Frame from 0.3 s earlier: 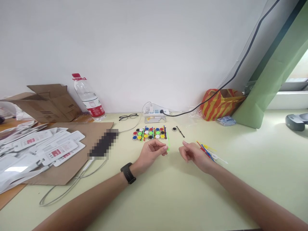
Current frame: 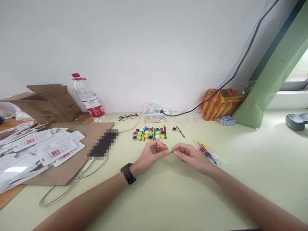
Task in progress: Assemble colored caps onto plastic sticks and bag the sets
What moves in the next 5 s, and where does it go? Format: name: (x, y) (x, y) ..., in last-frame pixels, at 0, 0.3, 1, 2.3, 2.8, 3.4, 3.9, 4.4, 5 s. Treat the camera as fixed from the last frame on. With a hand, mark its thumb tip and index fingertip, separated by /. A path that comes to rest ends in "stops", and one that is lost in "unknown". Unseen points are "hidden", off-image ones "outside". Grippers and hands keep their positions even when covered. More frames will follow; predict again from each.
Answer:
green arrow spinner: (170, 151) (171, 151) (170, 151) (169, 149) (169, 149) (168, 147) (176, 156) (187, 153) (202, 150)
left hand: (170, 153)/(164, 151) (172, 157)/(168, 152) (171, 153)/(169, 150) (170, 151)/(167, 148) (168, 149)/(166, 147) (166, 147)/(166, 144) (175, 161)/(170, 160) (176, 173)/(179, 153) (174, 164)/(176, 147)
right hand: (174, 152)/(174, 156) (173, 154)/(175, 158) (184, 147)/(192, 160) (189, 141)/(203, 160) (178, 148)/(181, 155) (179, 147)/(179, 149) (174, 155)/(180, 160) (192, 143)/(191, 142) (176, 150)/(177, 141)

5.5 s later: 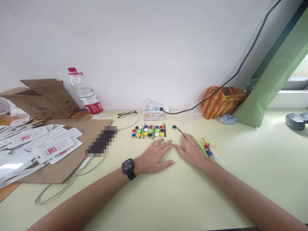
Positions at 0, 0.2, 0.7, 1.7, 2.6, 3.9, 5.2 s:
black round cap: (174, 127) (174, 127) (174, 127) (174, 127) (172, 133) (168, 152) (168, 150)
black arrow stick: (180, 131) (181, 130) (182, 129) (180, 131) (179, 129) (168, 149) (171, 151)
left hand: (174, 164)/(177, 146) (174, 164)/(177, 146) (174, 164)/(176, 146) (173, 163)/(175, 146) (174, 164)/(175, 146) (173, 162)/(172, 153) (172, 154)/(173, 153)
right hand: (177, 145)/(180, 137) (177, 145)/(180, 137) (179, 144)/(181, 138) (179, 143)/(179, 138) (181, 139)/(182, 142) (177, 148)/(174, 147) (177, 155)/(171, 157)

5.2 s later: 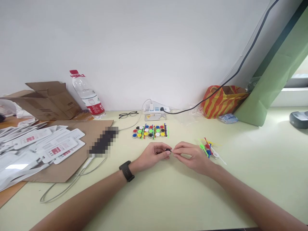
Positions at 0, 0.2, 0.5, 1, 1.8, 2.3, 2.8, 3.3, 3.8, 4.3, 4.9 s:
green arrow spinner: (203, 148) (203, 148) (203, 148) (203, 148) (203, 148) (203, 148) (203, 148) (203, 148) (203, 148) (199, 150) (196, 151)
black round cap: (168, 150) (168, 150) (169, 150) (169, 148) (168, 148) (169, 150) (167, 145) (168, 146) (169, 150) (171, 157) (170, 154)
yellow arrow spinner: (210, 143) (210, 143) (210, 143) (210, 143) (210, 143) (210, 143) (210, 143) (210, 143) (210, 143) (210, 143) (188, 150)
blue arrow spinner: (209, 152) (209, 152) (209, 152) (209, 152) (209, 152) (209, 152) (209, 152) (209, 152) (209, 152) (204, 154) (200, 156)
white arrow spinner: (216, 155) (216, 155) (216, 155) (216, 155) (216, 155) (216, 155) (216, 155) (216, 155) (216, 155) (216, 155) (207, 159)
left hand: (172, 154)/(173, 152) (172, 154)/(172, 153) (171, 153)/(172, 152) (169, 149)/(168, 146) (169, 150)/(167, 147) (169, 152)/(165, 149) (168, 151)/(165, 148) (169, 151)/(165, 148) (170, 155)/(167, 151) (173, 161)/(174, 156) (172, 161)/(174, 146)
right hand: (177, 154)/(171, 156) (177, 153)/(171, 155) (178, 152)/(172, 154) (180, 147)/(181, 128) (178, 146)/(173, 152) (177, 147)/(173, 152) (180, 138)/(176, 141) (186, 136)/(192, 154) (175, 148)/(173, 153) (182, 142)/(183, 140) (191, 141)/(195, 148)

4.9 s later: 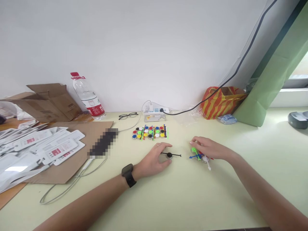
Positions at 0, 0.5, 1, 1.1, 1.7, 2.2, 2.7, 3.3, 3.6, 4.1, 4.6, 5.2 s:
green arrow spinner: (195, 151) (170, 164) (174, 169) stops
black round cap: (169, 155) (164, 162) (164, 164) (164, 165) (164, 168) stops
black arrow stick: (171, 155) (166, 165) (167, 175) (164, 171) stops
yellow arrow spinner: (188, 150) (169, 156) (178, 153) (169, 157) stops
blue arrow spinner: (199, 157) (181, 167) (180, 169) stops
white arrow spinner: (205, 160) (196, 163) (186, 167) stops
clear plastic bag: (193, 114) (193, 114) (193, 114) (193, 114) (192, 119) (189, 112) (167, 108) (169, 111) (169, 136) (156, 140) (159, 139) (166, 114)
left hand: (171, 162)/(173, 147) (177, 184)/(177, 142) (180, 201)/(189, 163) (180, 200)/(189, 166) (178, 187)/(186, 160) (171, 140)/(168, 120) (163, 104)/(162, 108) (146, 105)/(152, 112) (165, 123)/(168, 110) (161, 116)/(164, 101) (170, 124)/(172, 114) (166, 114)/(164, 117)
right hand: (191, 142)/(194, 149) (175, 150)/(169, 154) (187, 141)/(175, 141) (184, 139)/(178, 138) (185, 132)/(184, 125) (191, 113)/(192, 107) (170, 123)/(168, 99) (181, 109)/(180, 107) (171, 115)/(170, 113) (176, 122)/(164, 104) (173, 115)/(165, 104) (175, 129)/(159, 105)

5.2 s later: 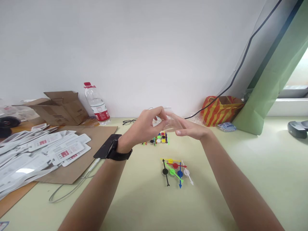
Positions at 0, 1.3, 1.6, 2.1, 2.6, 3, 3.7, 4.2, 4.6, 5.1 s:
yellow arrow spinner: (170, 161) (170, 161) (170, 161) (170, 161) (170, 161) (170, 161) (170, 145) (168, 118) (163, 130) (148, 139)
clear plastic bag: (167, 122) (164, 138) (173, 128) (160, 148) (154, 131) (149, 127) (149, 128) (151, 134) stops
left hand: (167, 121)/(166, 124) (177, 149)/(170, 155) (169, 125)/(173, 131) (168, 137)/(160, 136) (168, 126)/(174, 118) (154, 125)/(159, 118) (154, 131)/(158, 121) (162, 139)/(169, 133) (160, 139)/(167, 131) (159, 136)/(161, 131)
right hand: (175, 135)/(162, 113) (165, 151)/(152, 134) (170, 135)/(158, 124) (169, 130)/(170, 130) (170, 118)/(169, 120) (172, 129)/(172, 131) (169, 144)/(171, 144) (173, 115)/(174, 116) (165, 126)/(169, 129) (181, 159)/(181, 157)

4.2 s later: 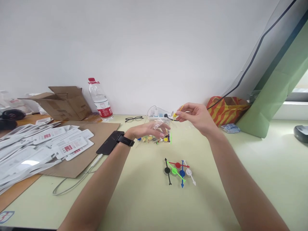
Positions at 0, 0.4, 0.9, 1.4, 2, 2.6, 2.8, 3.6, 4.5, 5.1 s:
black round cap: (167, 170) (167, 170) (167, 170) (167, 170) (167, 170) (167, 170) (167, 170) (172, 144) (171, 139) (175, 124)
black arrow stick: (167, 171) (167, 171) (167, 171) (167, 171) (167, 171) (167, 171) (167, 171) (172, 146) (171, 140) (175, 126)
yellow arrow spinner: (175, 116) (168, 128) (152, 137) (153, 139) (152, 140) (151, 138) (150, 139) (144, 150) (144, 151) (167, 141)
red arrow spinner: (178, 165) (178, 165) (178, 165) (179, 159) (179, 118) (157, 132) (155, 135) (151, 148) (150, 148) (170, 137)
clear plastic bag: (154, 132) (155, 133) (153, 133) (155, 135) (154, 134) (153, 134) (152, 135) (148, 149) (147, 150) (169, 141)
left hand: (166, 137)/(173, 131) (163, 137)/(171, 129) (162, 135)/(164, 130) (163, 134)/(168, 126) (165, 136)/(173, 129) (163, 132)/(169, 127) (162, 132)/(166, 128) (164, 143)/(161, 142) (161, 147)/(164, 146) (169, 129)/(171, 130)
right hand: (178, 114)/(179, 114) (169, 124)/(173, 128) (183, 158)/(183, 156) (176, 161)/(176, 159) (184, 116)/(182, 118) (178, 131)/(179, 134) (173, 152)/(173, 151) (177, 138)/(175, 137) (174, 134)/(174, 134) (179, 117)/(176, 117)

